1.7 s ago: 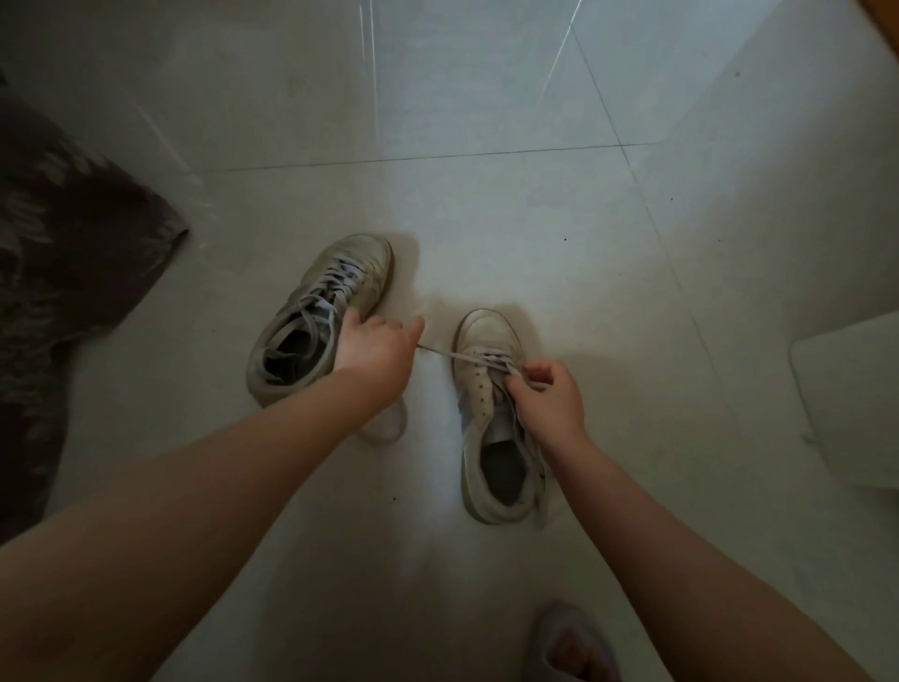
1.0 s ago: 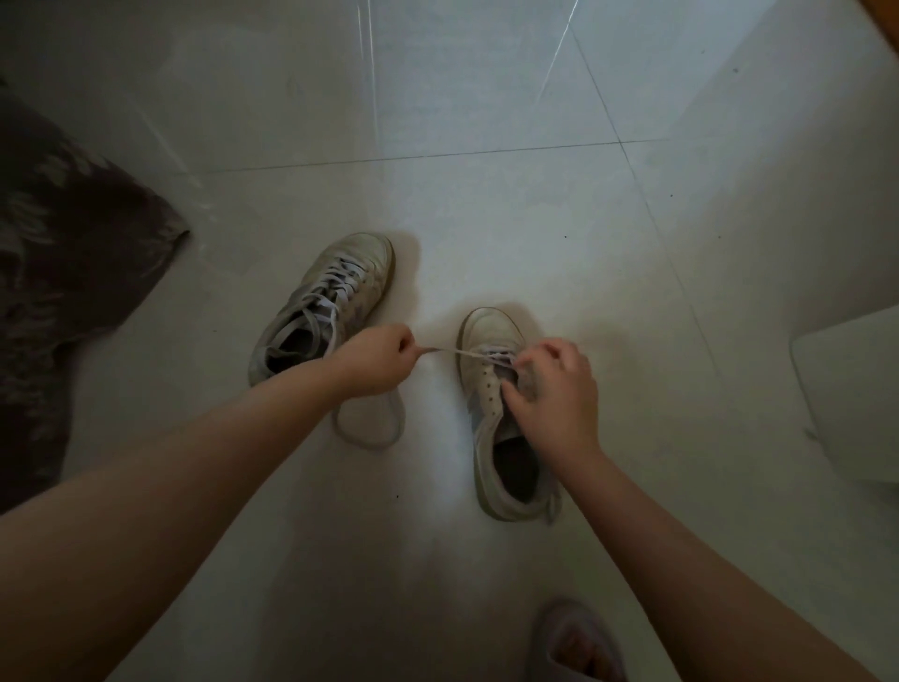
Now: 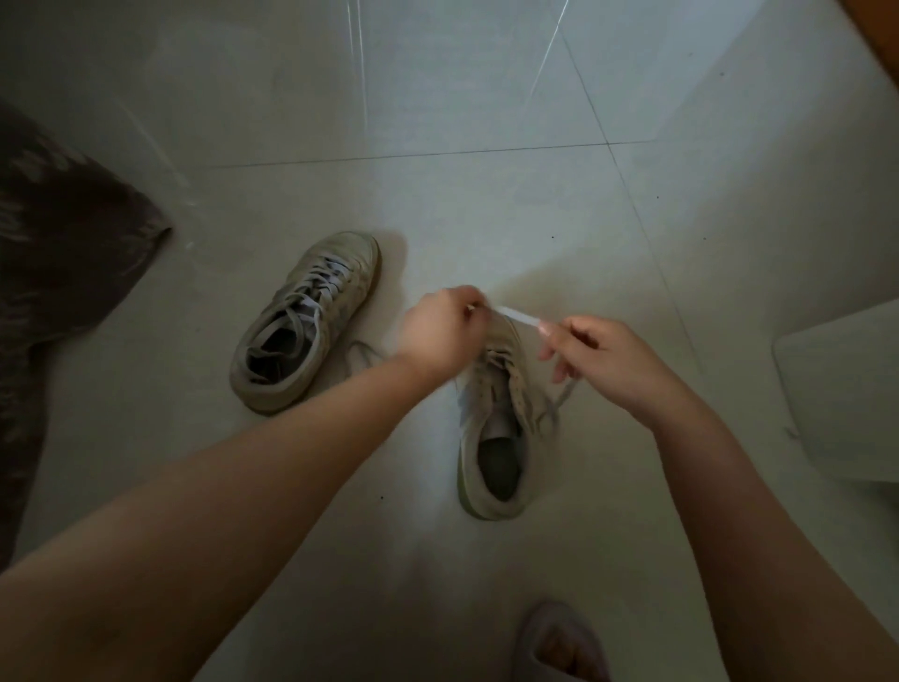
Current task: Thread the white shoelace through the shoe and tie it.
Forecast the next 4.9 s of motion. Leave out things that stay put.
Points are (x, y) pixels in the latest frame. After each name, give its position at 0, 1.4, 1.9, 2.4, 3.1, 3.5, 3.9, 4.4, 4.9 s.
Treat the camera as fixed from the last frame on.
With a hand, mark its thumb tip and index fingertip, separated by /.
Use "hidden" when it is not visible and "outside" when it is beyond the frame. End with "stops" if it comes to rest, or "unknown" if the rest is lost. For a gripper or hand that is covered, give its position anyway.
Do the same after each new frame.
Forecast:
white shoelace: (514, 316) (523, 325) (513, 356) (512, 358) (494, 349) (491, 355) (474, 364) (456, 362) (475, 358)
left hand: (479, 305)/(485, 311) (495, 316)/(493, 317) (482, 364)/(454, 389) (482, 370)/(468, 371) (500, 376)/(501, 374) (446, 333)/(454, 336) (456, 385)/(439, 393) (413, 387)/(405, 377) (486, 386)/(465, 377)
right hand: (539, 324)/(544, 358) (552, 332)/(548, 334) (534, 364)/(532, 356) (531, 378)/(528, 369) (509, 375)/(513, 367) (518, 379)/(521, 382) (509, 378)/(511, 369) (509, 379)/(514, 372) (509, 379)/(515, 375)

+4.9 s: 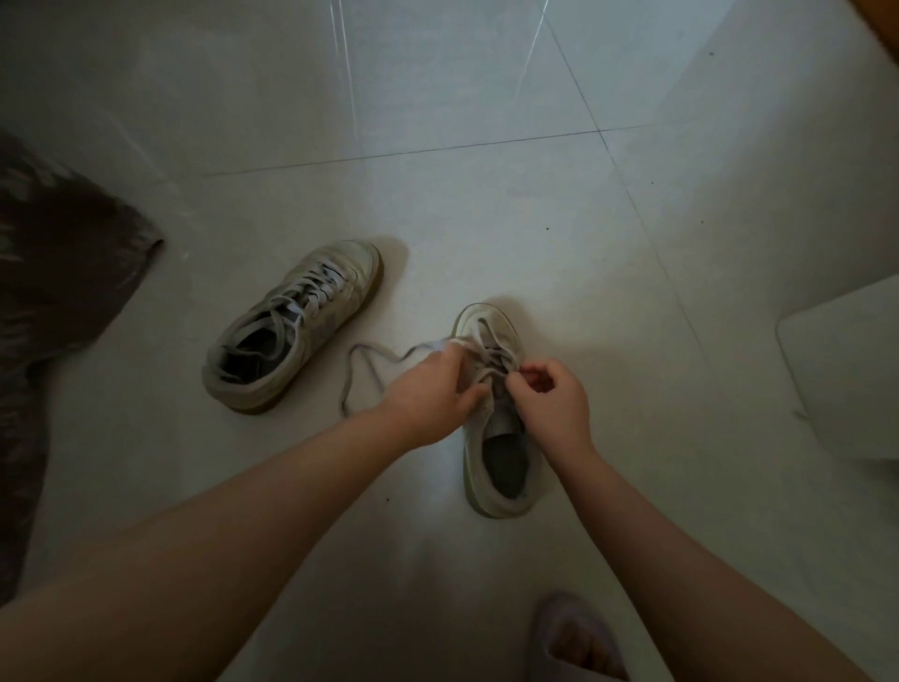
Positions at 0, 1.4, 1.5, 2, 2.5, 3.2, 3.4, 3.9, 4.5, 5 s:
partly laced beige sneaker: (497, 412) (469, 443) (468, 441) (473, 429) (496, 403) stops
white shoelace: (473, 354) (429, 391) (431, 423) (421, 410) (417, 322) (482, 292) (482, 286) (460, 307) (458, 311) (456, 321)
left hand: (485, 382)/(465, 374) (446, 428)/(415, 444) (443, 390)/(424, 395) (426, 302)/(408, 332) (410, 227)/(429, 243) (457, 310)/(440, 259) (468, 314)/(458, 321) (439, 321)/(443, 319) (474, 349)/(455, 341) (468, 353)/(457, 346)
right hand: (509, 375)/(515, 370) (542, 396)/(538, 400) (524, 393)/(525, 399) (450, 398)/(478, 340) (387, 372)/(381, 381) (515, 251)/(486, 265) (506, 241)/(478, 254) (505, 363)/(498, 360) (496, 364)/(491, 358) (489, 365)/(486, 355)

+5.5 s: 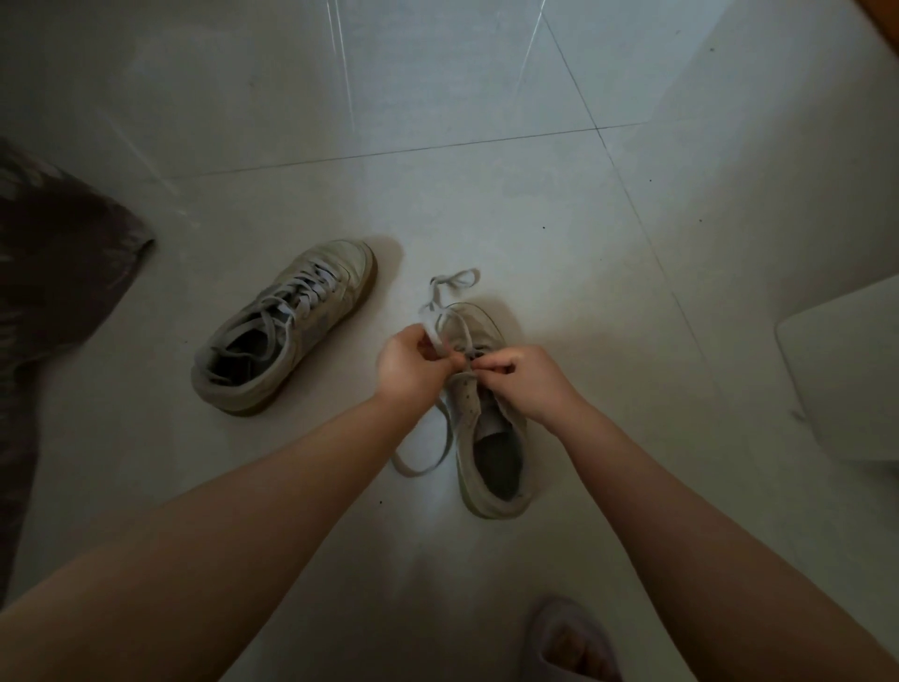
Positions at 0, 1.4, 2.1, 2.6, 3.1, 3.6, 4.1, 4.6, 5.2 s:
partly laced beige sneaker: (486, 412) (452, 391) (430, 366) (427, 362) (426, 358) (427, 375) (430, 382) (427, 381) (435, 385)
white shoelace: (452, 330) (456, 359) (470, 329) (467, 336) (482, 354) (479, 367) (484, 385) (472, 328) (485, 334)
left hand: (463, 356)/(452, 348) (430, 359)/(420, 336) (408, 337)/(380, 282) (390, 336)/(357, 295) (394, 328)/(383, 301) (405, 346)/(393, 326) (432, 390)/(418, 398) (453, 360)/(432, 363) (430, 339)/(427, 342)
right hand: (473, 371)/(467, 361) (520, 345)/(518, 358) (563, 307)/(573, 324) (536, 345)/(559, 368) (526, 322)/(549, 336) (518, 370)/(549, 394) (508, 387)/(521, 406) (515, 340)/(489, 344) (539, 316)/(526, 306)

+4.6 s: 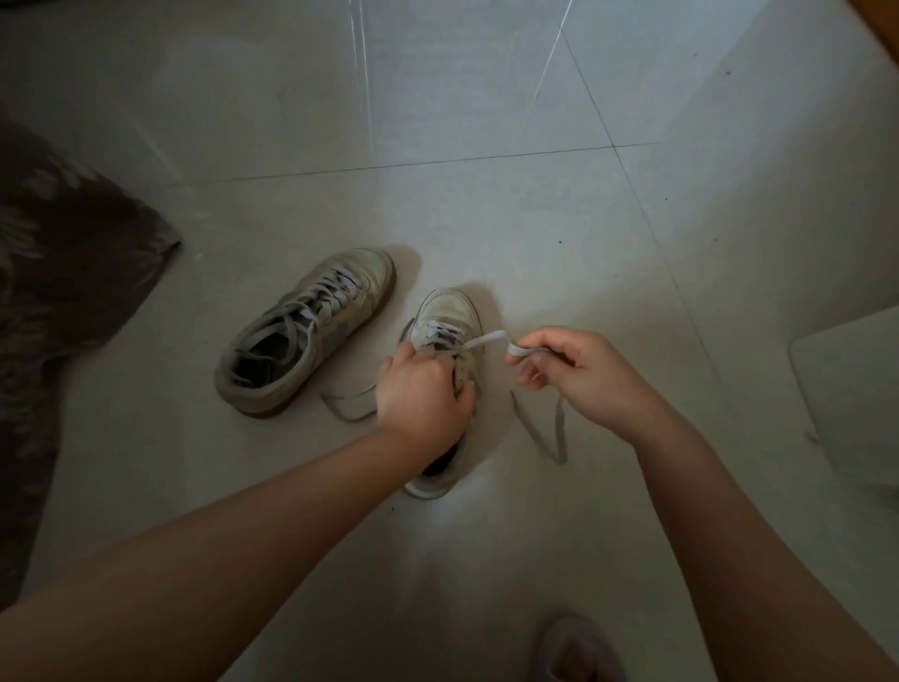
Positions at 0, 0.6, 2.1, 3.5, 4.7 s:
partly laced beige sneaker: (445, 389) (453, 394) (453, 394) (461, 396) (458, 404)
white shoelace: (492, 339) (505, 345) (479, 359) (431, 354) (455, 362)
left hand: (471, 370)/(449, 372) (450, 349)/(446, 351) (465, 381)/(446, 378) (368, 320)/(377, 322) (442, 366)/(434, 362)
right hand: (534, 353)/(510, 355) (561, 329)/(548, 320) (489, 380)/(485, 384) (479, 372)/(487, 362) (470, 374)/(485, 357)

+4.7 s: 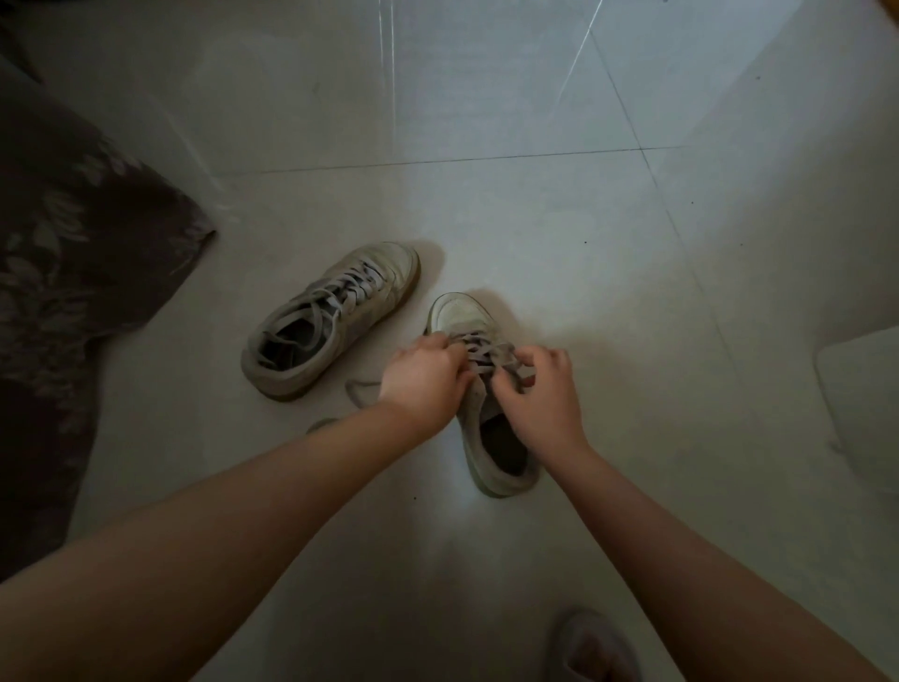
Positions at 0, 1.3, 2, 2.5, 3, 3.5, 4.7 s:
white shoelace: (482, 356) (466, 298) (487, 345) (491, 329) (483, 341) (484, 341) (508, 340)
left hand: (469, 359)/(460, 356) (442, 300)/(420, 332) (428, 332)/(430, 361) (472, 341)/(467, 357) (476, 323)/(471, 321) (479, 341)/(470, 345) (492, 360)/(500, 339)
right hand: (496, 368)/(511, 353) (502, 292)/(493, 313) (527, 313)/(527, 325) (502, 289)/(488, 294) (500, 363)/(496, 374) (491, 367)/(486, 360) (528, 348)/(529, 350)

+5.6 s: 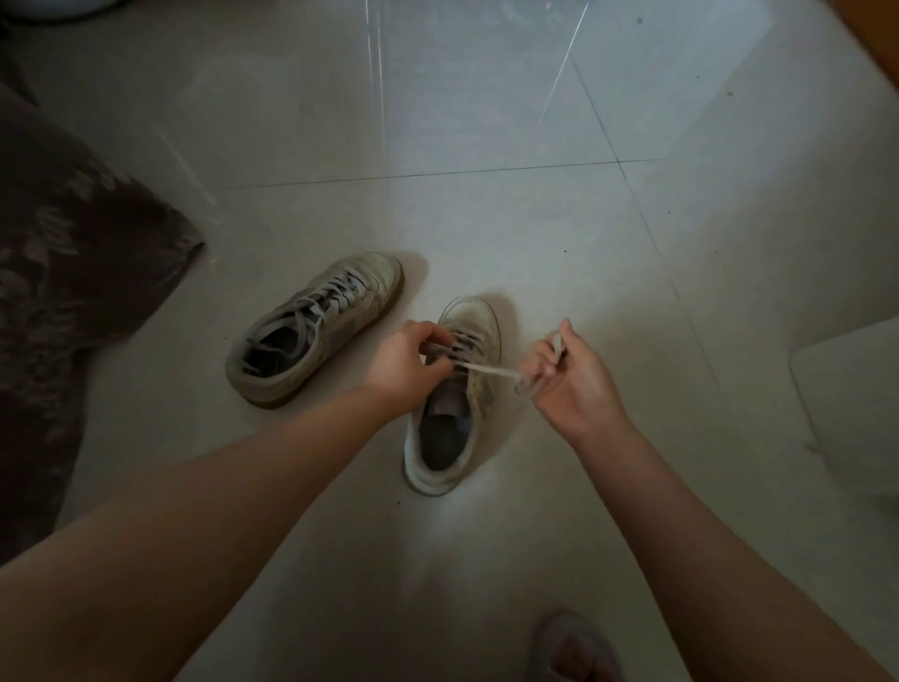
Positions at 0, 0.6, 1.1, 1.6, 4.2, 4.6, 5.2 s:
partly laced beige sneaker: (452, 397) (453, 398) (452, 398) (446, 399) hidden hidden (468, 370)
white shoelace: (492, 370) (490, 388) (489, 327) (447, 369) (498, 353) (492, 353) (485, 355)
left hand: (444, 357)/(450, 342) (453, 361)/(448, 338) (444, 389)/(433, 358) (444, 382)/(431, 384) unknown
right hand: (560, 319)/(562, 349) (536, 349)/(528, 385) (551, 252)/(533, 265) (446, 379)/(438, 374) (545, 296)/(538, 299) (480, 353)/(477, 362) (490, 363)/(487, 366)

